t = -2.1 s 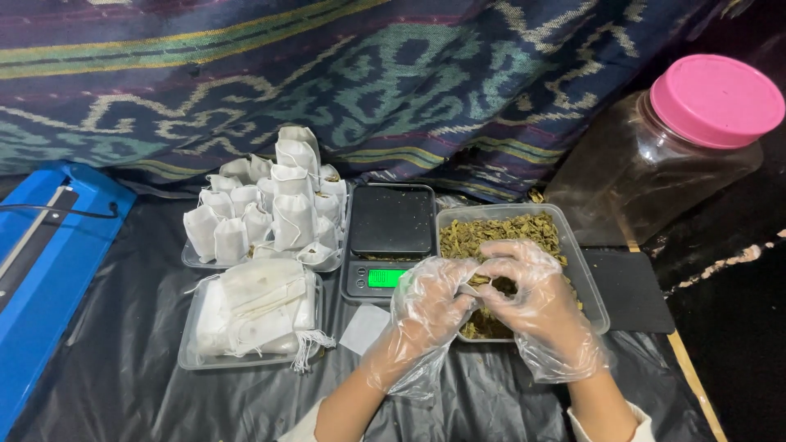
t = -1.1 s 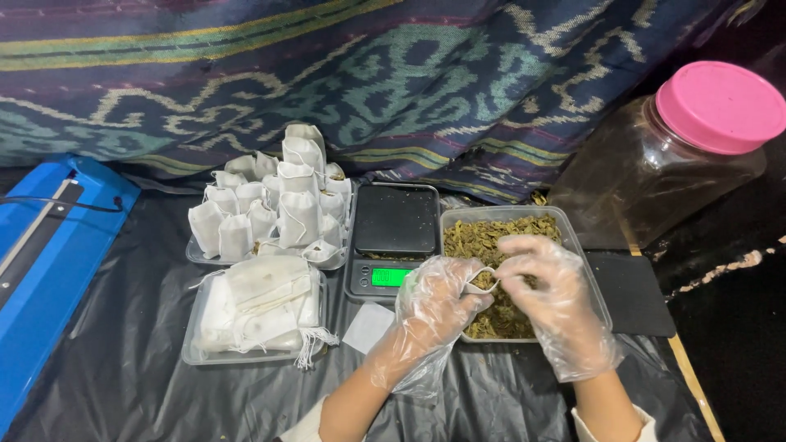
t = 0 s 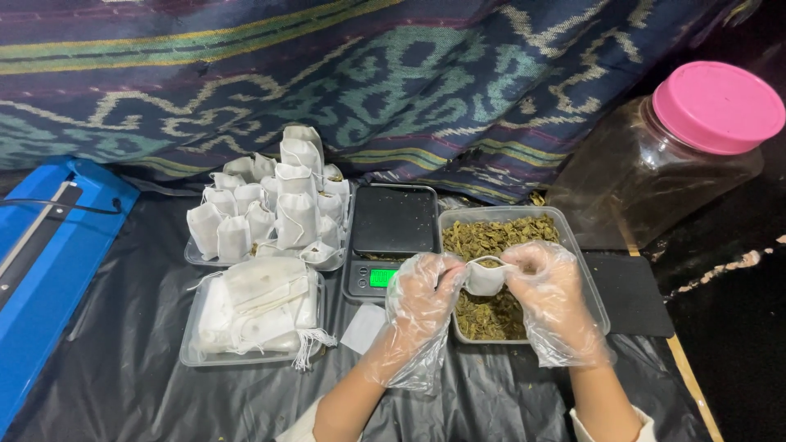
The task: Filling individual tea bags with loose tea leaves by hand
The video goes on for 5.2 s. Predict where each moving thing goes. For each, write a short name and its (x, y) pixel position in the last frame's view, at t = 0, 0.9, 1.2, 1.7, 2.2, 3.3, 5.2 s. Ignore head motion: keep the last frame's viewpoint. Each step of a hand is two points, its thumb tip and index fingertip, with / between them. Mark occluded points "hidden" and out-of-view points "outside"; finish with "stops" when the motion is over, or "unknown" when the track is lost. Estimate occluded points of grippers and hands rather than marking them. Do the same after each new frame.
white drawstring tea bag: (485, 277) (485, 302) (493, 301) (487, 296) (488, 285) (392, 214) (392, 214)
left hand: (461, 271)/(460, 266) (480, 289)/(478, 290) (475, 285)/(469, 289) (461, 268)/(465, 285) (469, 281)/(469, 277) (350, 240)/(365, 236) (347, 224)/(341, 236)
right hand: (503, 274)/(501, 258) (474, 301)/(477, 293) (480, 301)/(484, 301) (478, 311)/(472, 296) (485, 298)/(473, 269) (487, 276)/(486, 260) (486, 275)/(482, 265)

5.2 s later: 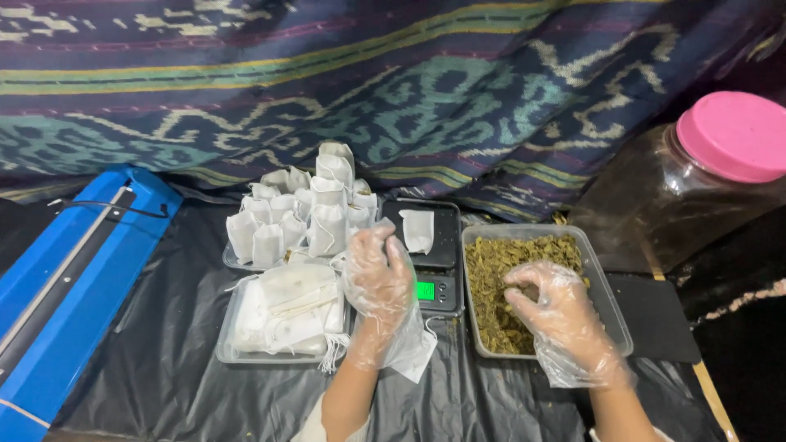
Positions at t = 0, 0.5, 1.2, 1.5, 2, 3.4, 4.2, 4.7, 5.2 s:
white drawstring tea bag: (418, 231) (418, 231) (418, 231) (418, 231) (418, 231) (501, 299) (507, 301) (496, 297) (492, 306)
left hand: (378, 237)/(375, 249) (392, 241)/(400, 239) (417, 260)/(397, 255) (415, 260)/(400, 255) (414, 252)/(404, 250) (497, 298)/(489, 276) (497, 294)/(488, 283) (503, 306)/(497, 279) (493, 311)/(500, 289)
right hand: (509, 293)/(506, 283) (508, 293)/(506, 282) (506, 297)/(504, 285) (505, 298)/(503, 286) (505, 300)/(501, 288) (509, 297)/(515, 296) (532, 285)/(528, 288) (515, 294)/(510, 296) (496, 306)/(496, 299)

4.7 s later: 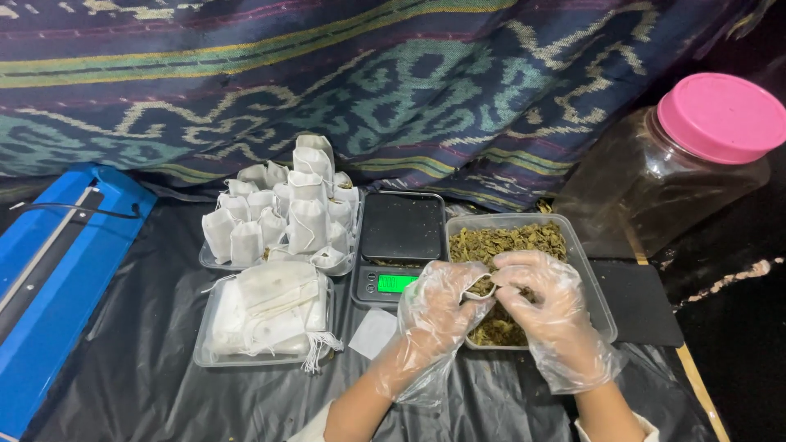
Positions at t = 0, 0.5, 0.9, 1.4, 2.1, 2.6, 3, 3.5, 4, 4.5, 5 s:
white drawstring tea bag: (480, 289) (477, 298) (481, 298) (483, 298) (487, 295) (491, 294) (482, 294) (491, 292) (492, 289) (491, 294) (499, 299)
left hand: (488, 297)/(482, 270) (478, 302)/(485, 280) (477, 307)/(478, 283) (486, 308)/(485, 282) (483, 308)/(479, 285) (483, 307)/(480, 284) (484, 305)/(479, 288) (483, 305)/(479, 285) (483, 293)/(477, 288) (476, 286)/(473, 291) (479, 298)/(476, 295)
right hand: (499, 285)/(493, 287) (480, 298)/(480, 290) (483, 285)/(480, 297) (486, 293)/(482, 295) (491, 279)/(490, 281) (507, 269)/(505, 267) (486, 293)/(488, 295) (529, 270)/(522, 259) (499, 298)/(488, 271) (503, 278)/(490, 264) (473, 307)/(466, 293)

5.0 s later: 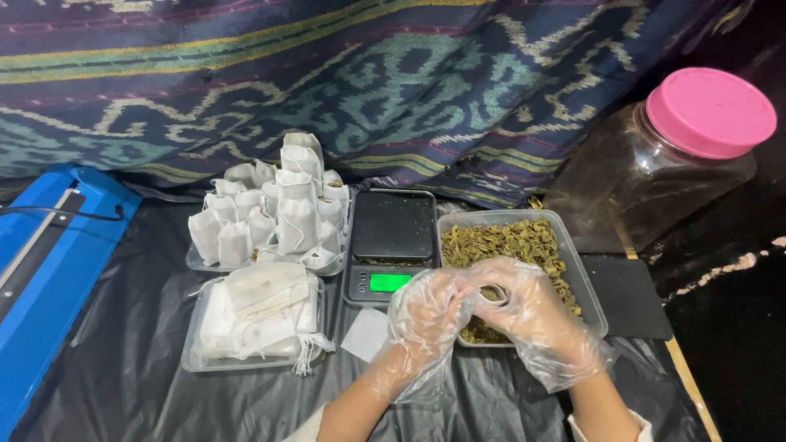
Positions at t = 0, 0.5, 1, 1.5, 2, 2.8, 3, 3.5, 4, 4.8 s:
white drawstring tea bag: (490, 296) (493, 303) (485, 292) (462, 265) (404, 231) (401, 232) (401, 232) (404, 231) (404, 235) (474, 288)
left hand: (470, 295)/(468, 292) (465, 284)/(460, 287) (453, 272)/(461, 278) (439, 266)/(434, 272) (379, 233)/(384, 241) (357, 261)/(375, 238) (367, 258)/(380, 233) (389, 252)/(391, 238) (406, 239)/(403, 234) (473, 286)/(466, 283)
right hand: (464, 304)/(457, 291) (476, 299)/(482, 296) (475, 306)/(467, 282) (481, 286)/(488, 253) (487, 278)/(495, 250) (492, 275)/(492, 253) (493, 276)/(491, 254) (491, 277)/(490, 259) (492, 276)/(490, 261) (488, 285)/(489, 285)

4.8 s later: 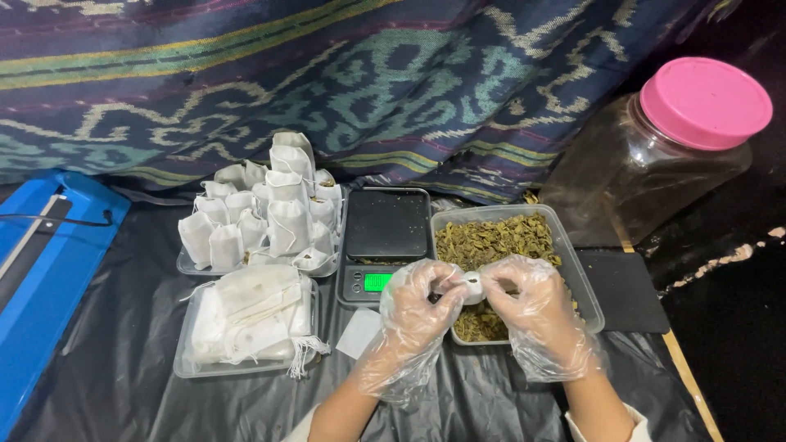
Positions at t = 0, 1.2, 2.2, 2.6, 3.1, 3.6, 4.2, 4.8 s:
left hand: (466, 285)/(459, 282) (467, 305)/(474, 277) (466, 307)/(468, 282) (466, 309)/(470, 281) (465, 311)/(468, 287) (465, 302)/(467, 275) (456, 284)/(458, 284) (455, 281)/(451, 268)
right hand: (482, 283)/(483, 283) (477, 293)/(476, 294) (502, 269)/(492, 267) (478, 290)/(478, 288) (486, 275)/(487, 283) (468, 304)/(466, 272) (479, 303)/(466, 272) (484, 305)/(475, 267)

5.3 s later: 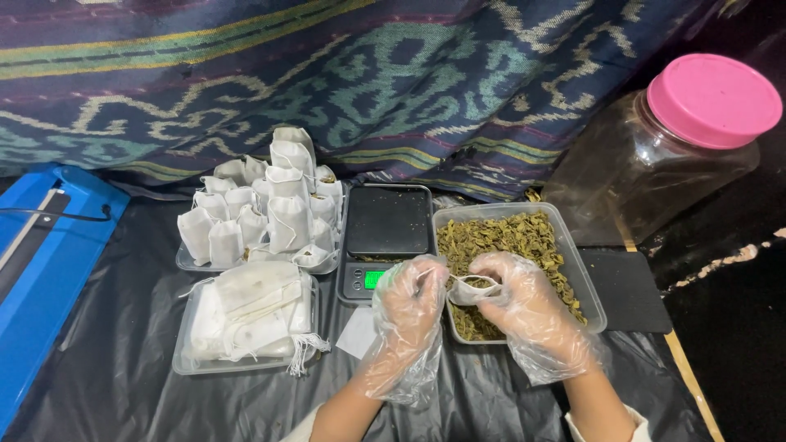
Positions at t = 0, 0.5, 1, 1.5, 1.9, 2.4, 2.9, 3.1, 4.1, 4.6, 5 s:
white drawstring tea bag: (474, 290) (483, 298) (476, 303) (477, 302) (477, 298) (480, 293) (411, 227) (397, 216) (403, 222) stops
left hand: (443, 270)/(445, 273) (454, 288)/(461, 292) (450, 274)/(453, 277) (449, 276)/(444, 279) (440, 273)/(436, 279) (459, 291)/(450, 293) (399, 242)/(398, 246) (390, 235)/(389, 233) (358, 255)/(376, 238) stops
right hand: (483, 301)/(470, 269) (476, 294)/(477, 300) (471, 300)/(471, 302) (467, 300)/(472, 301) (472, 312)/(462, 298) (471, 306)/(467, 275) (470, 296)/(475, 261) (469, 296)/(473, 260) (467, 297)/(466, 268) (465, 299)/(463, 277) (466, 299)/(462, 279)

